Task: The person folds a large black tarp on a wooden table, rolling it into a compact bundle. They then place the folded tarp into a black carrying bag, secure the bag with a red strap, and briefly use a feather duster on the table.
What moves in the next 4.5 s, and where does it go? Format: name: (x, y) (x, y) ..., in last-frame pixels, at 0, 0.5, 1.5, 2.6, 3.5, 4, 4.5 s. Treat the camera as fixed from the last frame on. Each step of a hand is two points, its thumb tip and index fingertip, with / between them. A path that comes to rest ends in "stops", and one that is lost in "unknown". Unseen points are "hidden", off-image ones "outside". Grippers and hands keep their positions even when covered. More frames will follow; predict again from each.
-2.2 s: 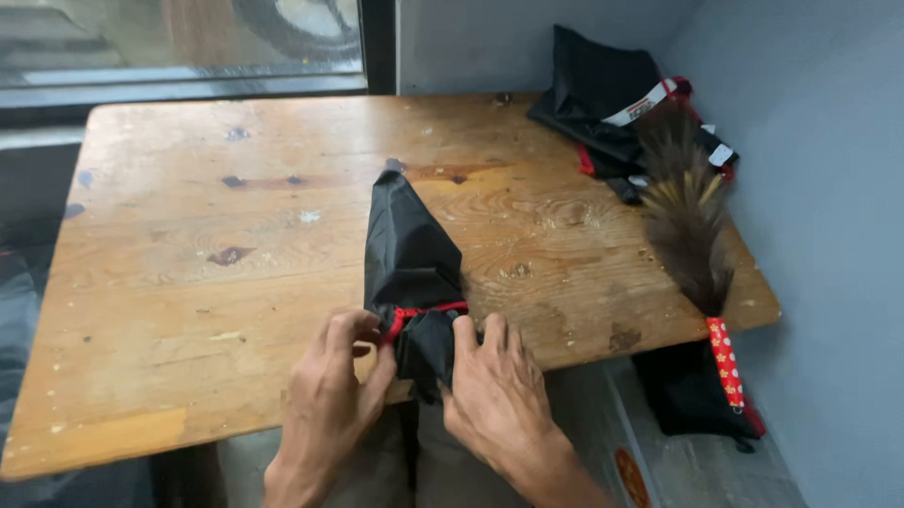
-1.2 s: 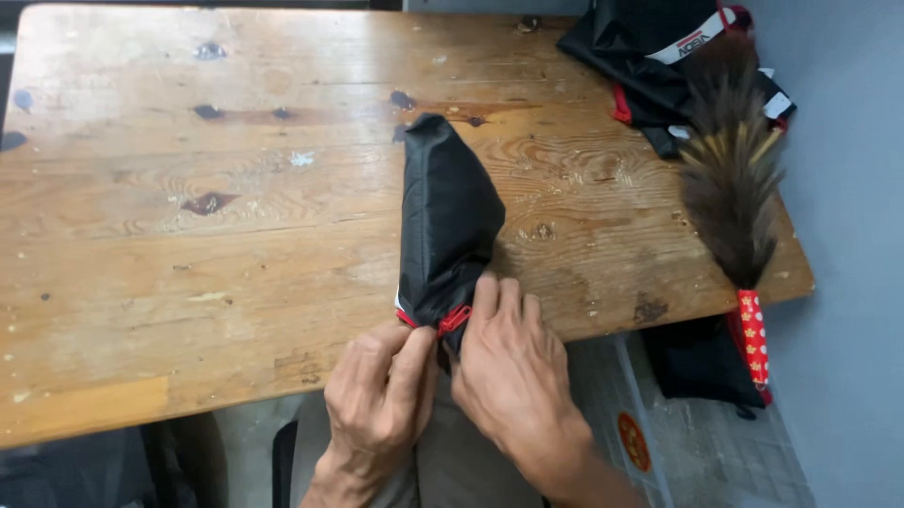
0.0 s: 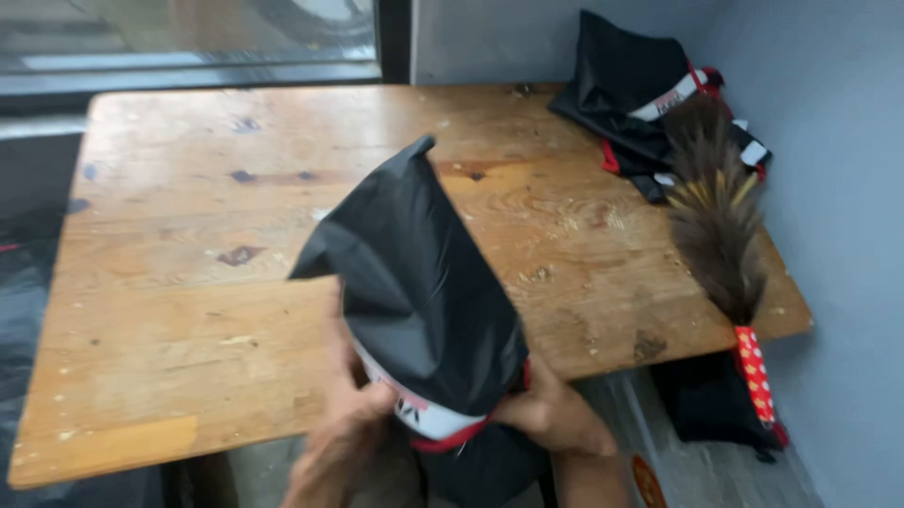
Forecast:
black zip bag with red trim: (420, 294) (401, 308) (401, 270) (352, 265) (320, 278) (419, 264) (447, 258)
rolled black tarp: (483, 468) (473, 466) (507, 428) (456, 324) (473, 388) (495, 370) (484, 376)
left hand: (391, 387)/(345, 271) (412, 404)/(374, 333) (354, 345)/(297, 303) (388, 356)/(390, 340) (347, 383)/(354, 324) (406, 391)/(312, 350) (442, 356)/(437, 350)
right hand: (476, 412)/(473, 349) (457, 393)/(470, 331) (472, 408)/(524, 386) (428, 399)/(402, 375) (475, 422)/(521, 373) (491, 388)/(540, 380) (496, 403)/(529, 396)

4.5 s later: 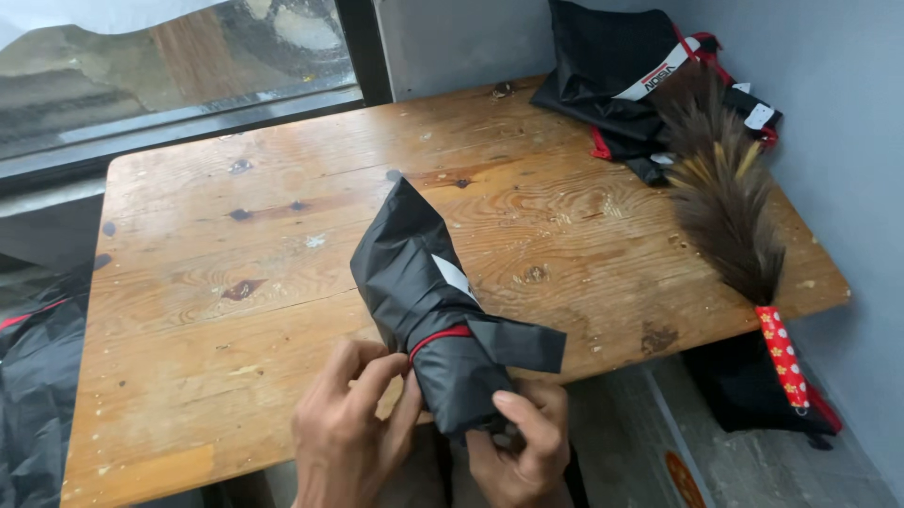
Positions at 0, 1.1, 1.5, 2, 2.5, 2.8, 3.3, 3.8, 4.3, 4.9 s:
black zip bag with red trim: (412, 271) (437, 304) (394, 292) (356, 321) (344, 332) (345, 340) (348, 334) (345, 329) (338, 343) (341, 351)
left hand: (414, 369)/(408, 364) (435, 409)/(428, 368) (384, 377)/(377, 363) (418, 379)/(426, 373) (388, 351)/(393, 313) (407, 325)/(406, 275) (432, 338)/(448, 287) (418, 319)/(417, 268) (405, 303)/(409, 277) (415, 437)/(421, 410)
right hand: (481, 409)/(505, 401) (468, 371)/(481, 378) (432, 387)/(461, 301) (421, 358)/(419, 318) (432, 338)/(433, 316) (454, 324)/(474, 282) (459, 367)/(458, 352) (479, 319)/(469, 304) (450, 401)/(465, 384) (428, 427)/(426, 419)

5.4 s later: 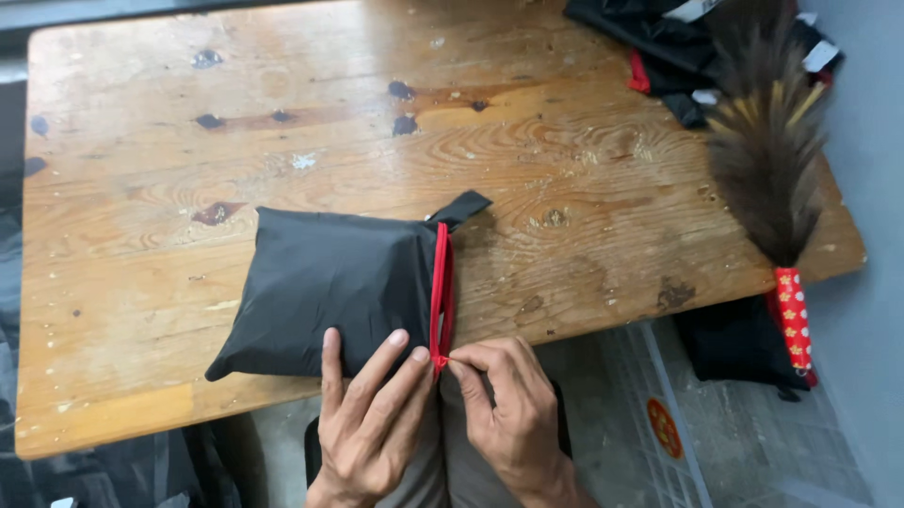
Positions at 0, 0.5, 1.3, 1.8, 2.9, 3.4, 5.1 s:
black zip bag with red trim: (339, 296) (383, 327) (372, 306) (390, 339) (395, 295) (410, 257) (422, 272)
feather duster with red handle: (766, 172) (766, 172) (766, 172) (766, 172) (766, 172) (766, 172) (446, 253)
left hand: (426, 402)/(433, 375) (468, 445)/(470, 444) (421, 305)/(387, 224) (369, 315)/(292, 219) (444, 239)/(418, 149) (425, 240)/(426, 175) (482, 349)/(493, 312)
right hand: (457, 364)/(455, 358) (506, 251)/(507, 255) (355, 349)/(380, 215) (427, 341)/(440, 266) (313, 259)/(349, 145) (381, 220)/(404, 139) (534, 253)/(528, 251)

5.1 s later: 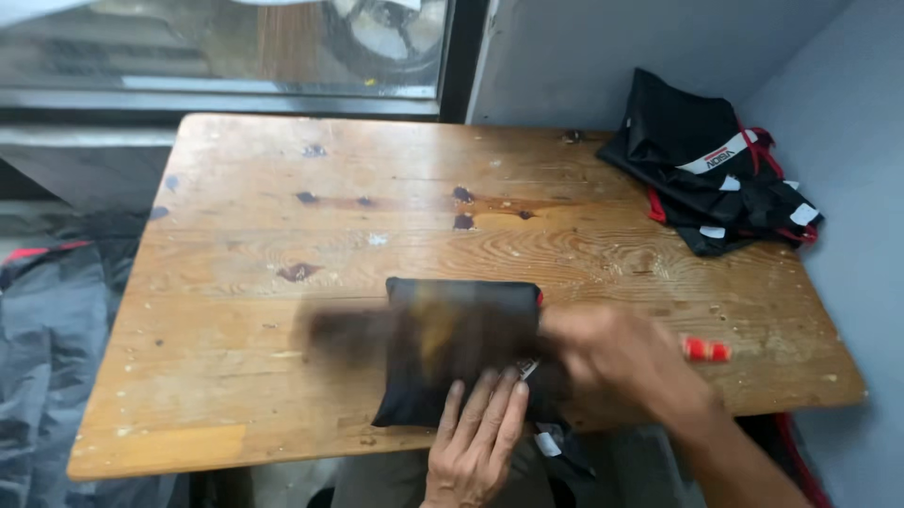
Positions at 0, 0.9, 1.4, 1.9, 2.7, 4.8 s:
black zip bag with red trim: (460, 356) (458, 363) (438, 357) (466, 309) (451, 308) (376, 334)
feather duster with red handle: (480, 341) (549, 265) (470, 244) (417, 332) (435, 286) outside
left hand: (510, 433)/(520, 399) (516, 440)/(524, 397) (456, 432)/(396, 388) (475, 429)/(456, 431) (524, 425)/(522, 352) (319, 337)/(282, 318)
right hand: (558, 350)/(553, 348) (605, 305)/(603, 307) (496, 334)/(491, 252) (509, 388)/(503, 334) (549, 286)/(491, 269) outside

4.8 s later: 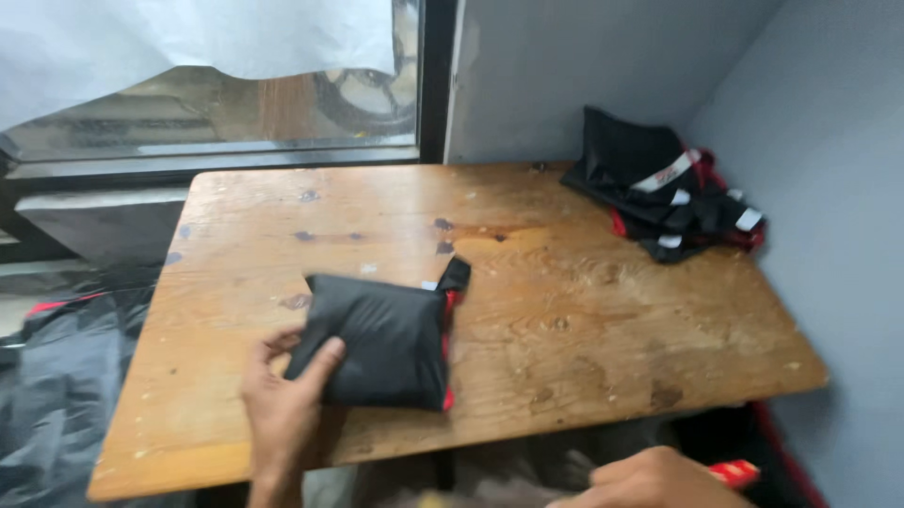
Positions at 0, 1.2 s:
black zip bag with red trim: (379, 343) (374, 380)
feather duster with red handle: (516, 491) (430, 247)
left hand: (329, 347)/(295, 332) (334, 409)/(293, 381)
right hand: outside/(562, 504) (478, 286)/(474, 253)

